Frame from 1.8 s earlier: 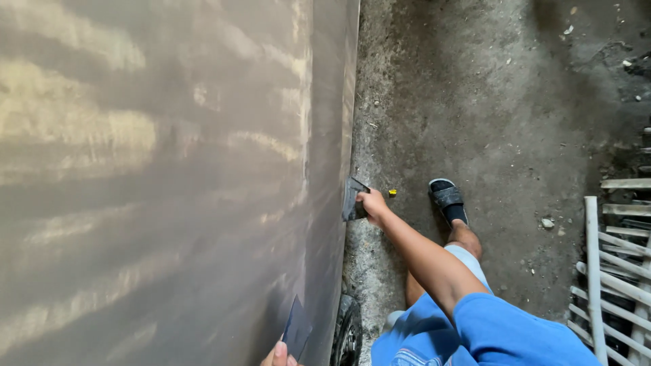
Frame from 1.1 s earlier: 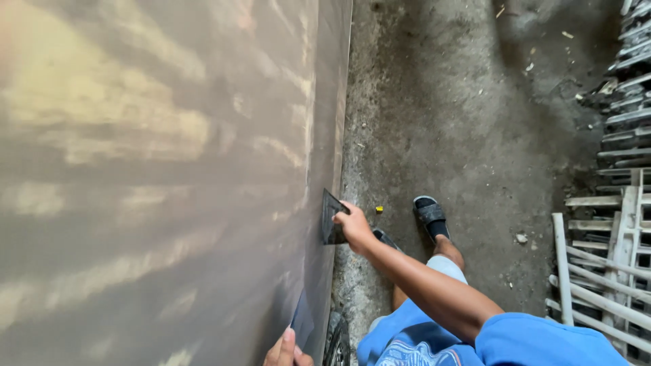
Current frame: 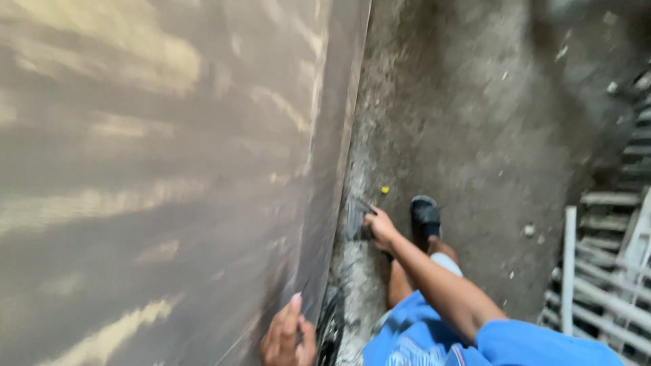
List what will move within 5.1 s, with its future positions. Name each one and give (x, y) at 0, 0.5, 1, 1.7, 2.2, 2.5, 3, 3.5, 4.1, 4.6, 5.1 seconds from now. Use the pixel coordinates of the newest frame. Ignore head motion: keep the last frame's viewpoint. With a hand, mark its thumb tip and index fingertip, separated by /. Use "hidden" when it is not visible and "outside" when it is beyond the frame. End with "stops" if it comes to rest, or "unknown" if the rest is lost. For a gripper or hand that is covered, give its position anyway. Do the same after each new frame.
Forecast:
metal putty scraper: (357, 220) (352, 213) (347, 215) (337, 258) (342, 280) (362, 221) (346, 239) (383, 278) (390, 287) (343, 240) (322, 253)
metal putty scraper: (301, 295) hidden hidden (327, 332) (322, 329) (319, 327) (314, 325) (315, 342) (319, 348) (288, 354) (294, 348)
left hand: (294, 316)/(291, 300) (319, 311)/(317, 294) (320, 316)/(319, 303) (317, 359)/(306, 342) unknown
right hand: (364, 221)/(361, 210) (359, 213)/(356, 208) (348, 216)/(346, 206) (335, 267)/(335, 246) (355, 284)/(351, 264) (367, 218)/(362, 210) (347, 244)/(343, 232) (399, 297)/(392, 264) (414, 300)/(400, 263) (345, 242)/(342, 224) (324, 264)/(327, 235)

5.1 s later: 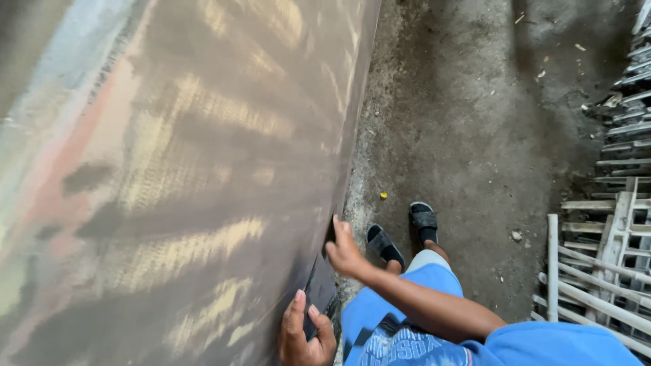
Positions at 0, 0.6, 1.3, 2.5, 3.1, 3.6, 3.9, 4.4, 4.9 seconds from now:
metal putty scraper: (331, 234) (347, 228) (356, 233) (367, 215) (374, 204) (366, 210) (349, 231) (383, 224) (420, 227)
metal putty scraper: (319, 290) (316, 295) (326, 279) (329, 279) (330, 289) (337, 270) (331, 261) (328, 279) (358, 285)
left hand: (308, 305)/(296, 296) (304, 311)/(288, 299) (316, 307)/(318, 289) (322, 304)/(319, 291) (328, 314)/(322, 301) (334, 302)/(334, 289) (328, 294)/(327, 278) (316, 289)/(289, 276) (353, 299)/(321, 298)
right hand: (332, 245)/(336, 217) (352, 246)/(347, 218) (358, 234)/(355, 222) (370, 211)/(369, 201) (378, 203)/(372, 193) (369, 208)/(364, 196) (356, 232)/(350, 215) (400, 219)/(386, 194) (442, 222)/(413, 193)

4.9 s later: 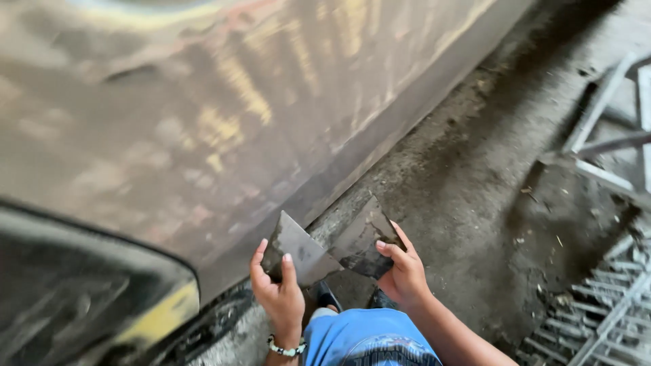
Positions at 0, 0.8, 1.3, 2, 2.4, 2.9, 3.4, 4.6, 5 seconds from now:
metal putty scraper: (364, 242) (317, 300) (301, 349) (329, 342) (325, 330) (400, 300) (459, 278) (603, 172) (580, 169)
metal putty scraper: (296, 252) (222, 313) (213, 356) outside outside (328, 325) (406, 276) (533, 179) (578, 130)
left hand: (286, 258)/(265, 242) (209, 319)/(184, 308) (206, 364)/(171, 360) outside/(183, 365) outside (316, 336)/(285, 325) (392, 280)/(368, 265) (520, 161)/(518, 144) (571, 116)/(565, 102)
right hand: (380, 247)/(375, 218) (331, 303)/(331, 277) (316, 346)/(316, 312) (344, 346)/(343, 320) (344, 327)/(332, 298) (430, 302)/(420, 277) (479, 285)/(466, 264) (635, 153)/(619, 157) (594, 134)/(573, 143)

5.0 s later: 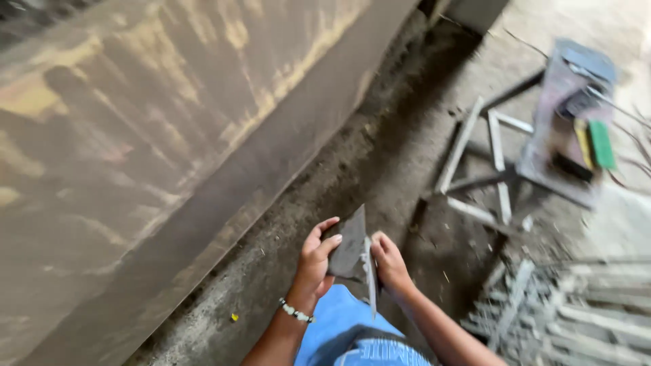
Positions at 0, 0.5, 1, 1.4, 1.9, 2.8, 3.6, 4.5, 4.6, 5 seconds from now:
metal putty scraper: (371, 277) (352, 234) (385, 187) (481, 134) (533, 128) (571, 44) (571, 55) (566, 73) (568, 73) (573, 68)
metal putty scraper: (349, 249) (333, 204) (371, 155) (435, 94) (492, 79) (544, 57) (531, 69) (526, 73) stops
left hand: (339, 237)/(338, 218) (326, 194)/(328, 180) (366, 146)/(367, 134) (423, 87)/(413, 75) (482, 77)/(484, 68) (548, 65)/(548, 63) (534, 73)/(535, 71) (529, 76)/(526, 74) (529, 76)/(526, 73) (526, 78)/(523, 78)
right hand: (376, 240)/(368, 245) (358, 196)/(350, 203) (385, 149)/(380, 156) (499, 127)/(492, 124) (547, 121)/(547, 118) (573, 57)/(574, 41) (571, 58)/(570, 49) (562, 63)/(564, 63) (563, 62)/(565, 61) (569, 58)/(573, 54)

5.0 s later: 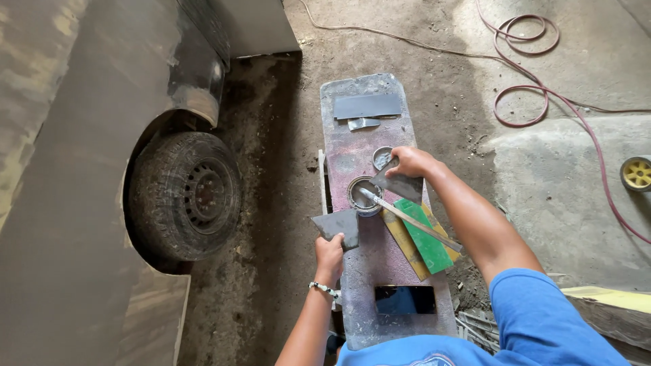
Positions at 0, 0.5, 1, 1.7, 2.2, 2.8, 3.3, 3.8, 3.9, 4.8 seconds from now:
metal putty scraper: (400, 184) (402, 190) (379, 196) (261, 364) outside outside outside outside outside outside
metal putty scraper: (338, 228) (337, 232) (334, 228) (243, 300) outside outside outside outside outside outside
left hand: (342, 233)/(341, 229) (339, 236)/(331, 227) (326, 233)/(325, 227) (221, 326)/(249, 304) outside outside outside outside outside outside
right hand: (387, 177)/(393, 157) (386, 182)/(393, 167) (366, 182)/(374, 173) outside outside outside outside outside outside outside

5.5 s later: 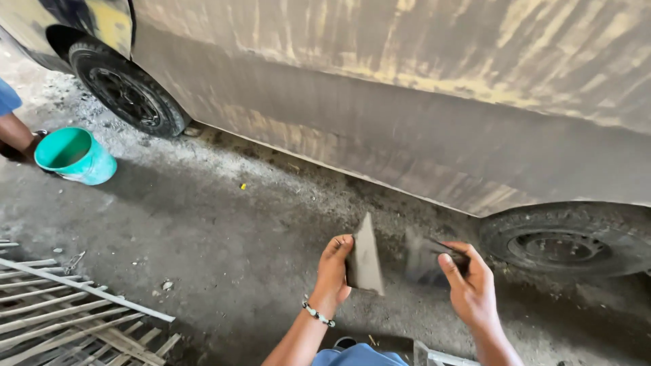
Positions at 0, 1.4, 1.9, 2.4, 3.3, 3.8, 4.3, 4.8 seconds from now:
metal putty scraper: (431, 259) (403, 283) (394, 306) (398, 316) (457, 332) (462, 320) (482, 314) (480, 312)
metal putty scraper: (364, 258) (386, 257) (398, 257) (402, 265) (428, 293) (466, 301) (449, 313) (448, 314)
left hand: (350, 242)/(356, 244) (378, 261)/(379, 267) (399, 260)/(411, 248) (391, 264)/(411, 254) (421, 276)/(415, 255) (436, 271)/(483, 300) (438, 293)/(476, 299) (439, 299)/(476, 296)
right hand: (444, 258)/(443, 248) (425, 288)/(430, 288) (398, 322)/(395, 295) (393, 324)/(392, 292) (475, 328)/(467, 306) (462, 341)/(474, 312) (469, 334)/(486, 306) (468, 336)/(489, 303)

